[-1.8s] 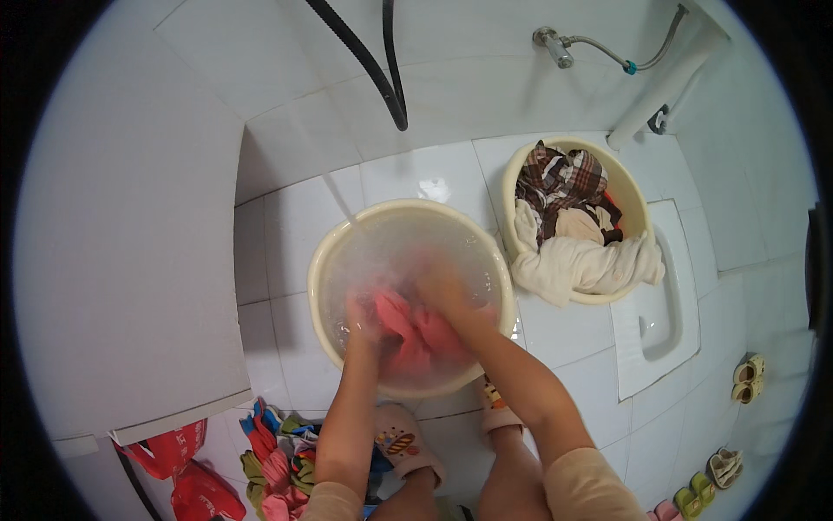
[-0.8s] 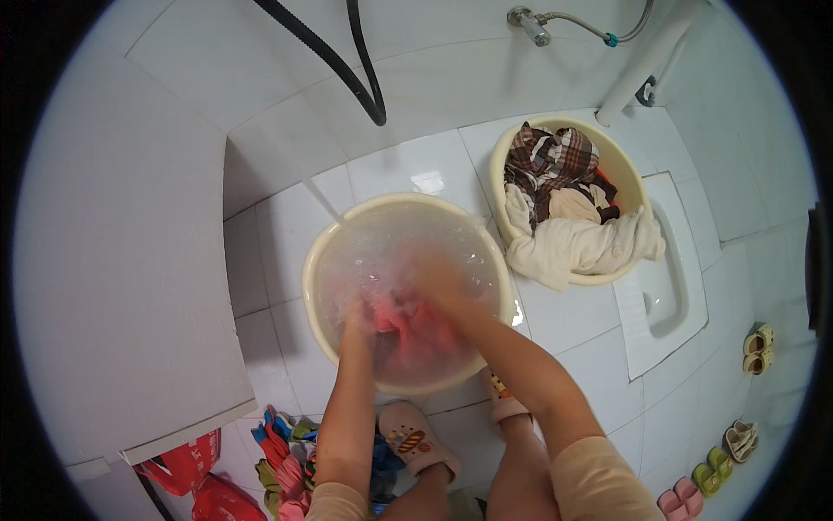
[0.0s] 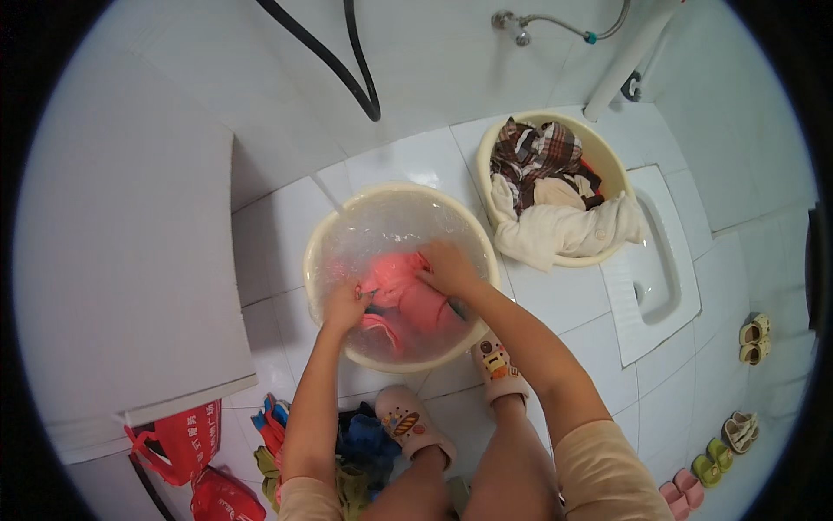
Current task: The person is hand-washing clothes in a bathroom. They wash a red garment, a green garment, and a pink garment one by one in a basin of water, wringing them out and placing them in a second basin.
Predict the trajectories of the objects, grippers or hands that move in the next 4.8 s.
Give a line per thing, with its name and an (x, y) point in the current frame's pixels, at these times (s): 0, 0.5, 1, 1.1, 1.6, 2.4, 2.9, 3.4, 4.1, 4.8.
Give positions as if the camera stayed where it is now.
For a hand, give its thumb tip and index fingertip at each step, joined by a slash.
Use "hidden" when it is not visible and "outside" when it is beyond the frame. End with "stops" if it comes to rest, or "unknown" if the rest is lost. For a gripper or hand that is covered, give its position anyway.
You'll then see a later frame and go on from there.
pink garment with teal and yellow trim: (401, 297) (354, 340) (409, 322) (407, 307) (374, 310) (499, 327) (574, 291) (479, 314) (561, 353) (341, 301)
left hand: (368, 295)/(363, 288) (199, 161)/(204, 135) (329, 251)/(334, 223) (349, 284)/(344, 259) (413, 307)/(379, 274) (388, 324)/(427, 314) (425, 290)/(426, 281) (431, 362)/(416, 319) (468, 286)/(472, 270) (149, 282)/(157, 270)
right hand: (419, 264)/(424, 254) (151, 113)/(201, 85) (381, 273)/(374, 258) (410, 268)/(400, 267) unknown

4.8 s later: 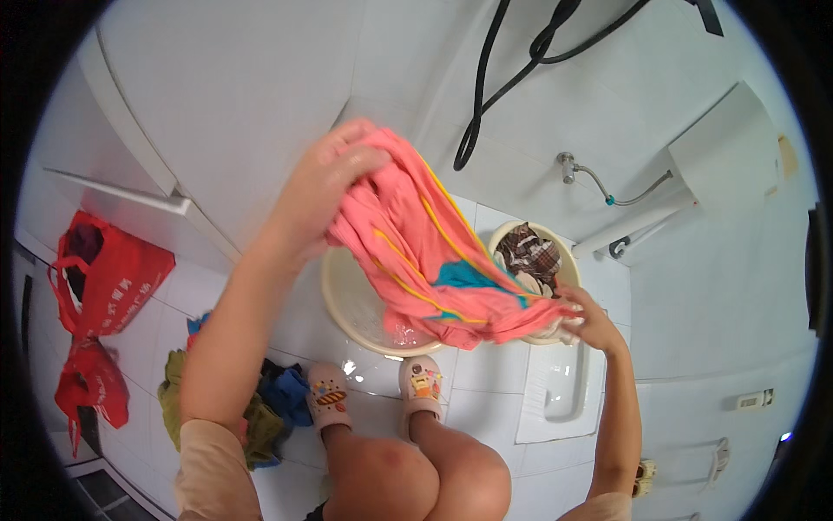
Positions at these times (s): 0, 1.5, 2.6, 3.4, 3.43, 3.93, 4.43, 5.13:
pink garment with teal and yellow trim: (423, 254) (383, 301) (384, 304) (391, 285) (386, 287) (416, 288) (392, 291) (394, 284)
left hand: (387, 151)/(391, 151) (376, 257)/(389, 259) (369, 248)/(382, 253) (359, 243)/(384, 256) (356, 244)/(381, 255) (385, 293)/(372, 263) (379, 271)/(382, 271) (398, 267)/(399, 263)
right hand: (562, 329)/(568, 293) (396, 260)/(399, 265) (393, 247)/(397, 252) (353, 305)/(356, 287) (355, 299)/(359, 282) (451, 266)/(462, 259) (406, 312)/(405, 293) (414, 259)/(425, 257)

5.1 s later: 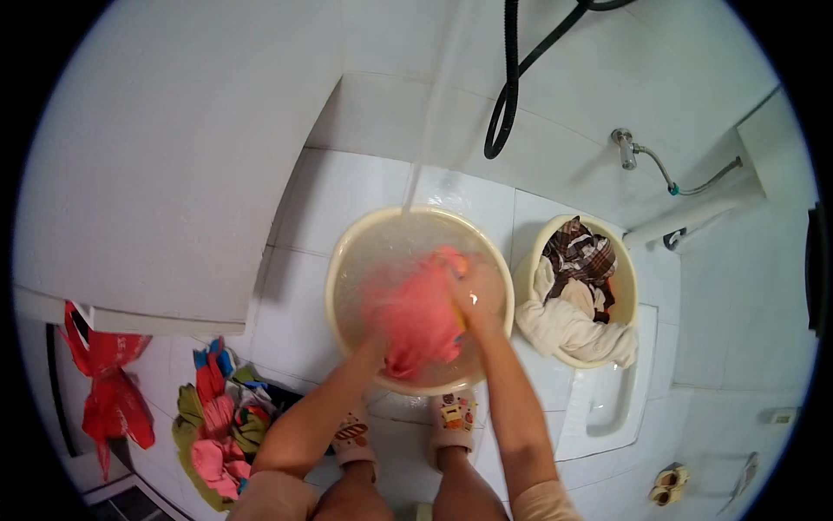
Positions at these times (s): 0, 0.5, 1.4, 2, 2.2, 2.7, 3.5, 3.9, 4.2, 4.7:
pink garment with teal and yellow trim: (419, 313) (417, 320) (431, 308) (427, 304) (430, 313) (429, 318) (422, 294) (436, 292) (428, 289) (446, 304)
left hand: (422, 298)/(425, 286) (410, 327)/(412, 296) (426, 250)/(468, 266) (405, 287)/(393, 278) (416, 305)/(400, 311) (406, 281)/(442, 291) (425, 360)/(432, 337) (409, 315)/(416, 310) (358, 258)/(381, 245) (395, 334)/(417, 311)
right hand: (444, 277)/(458, 272) (422, 328)/(418, 296) (397, 358)/(411, 336) (438, 326)/(442, 303) (436, 328)/(429, 311) (352, 378)/(354, 362) (444, 351)/(454, 328) (449, 321)/(449, 314) (429, 318)/(434, 310) (419, 343)/(417, 335)

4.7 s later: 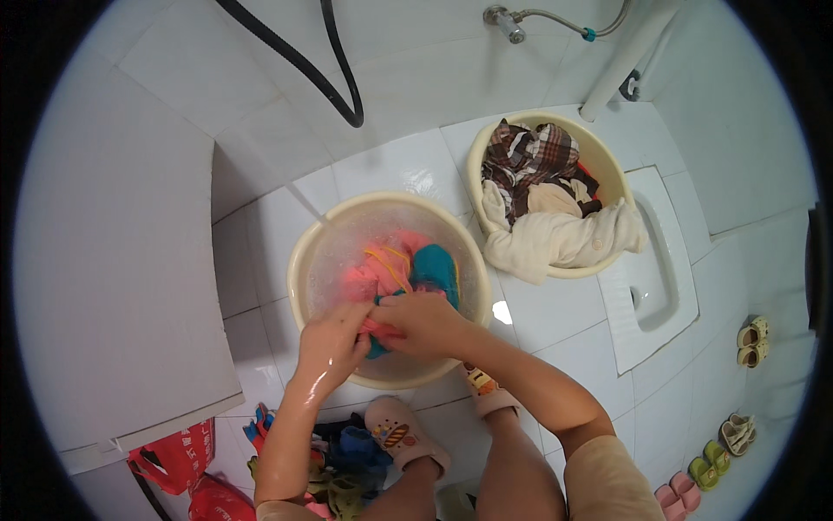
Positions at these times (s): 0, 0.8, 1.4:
pink garment with teal and yellow trim: (397, 284) (147, 358) (337, 385)
right hand: (388, 334)/(384, 327) (312, 288)/(328, 260) (294, 301)/(303, 282)

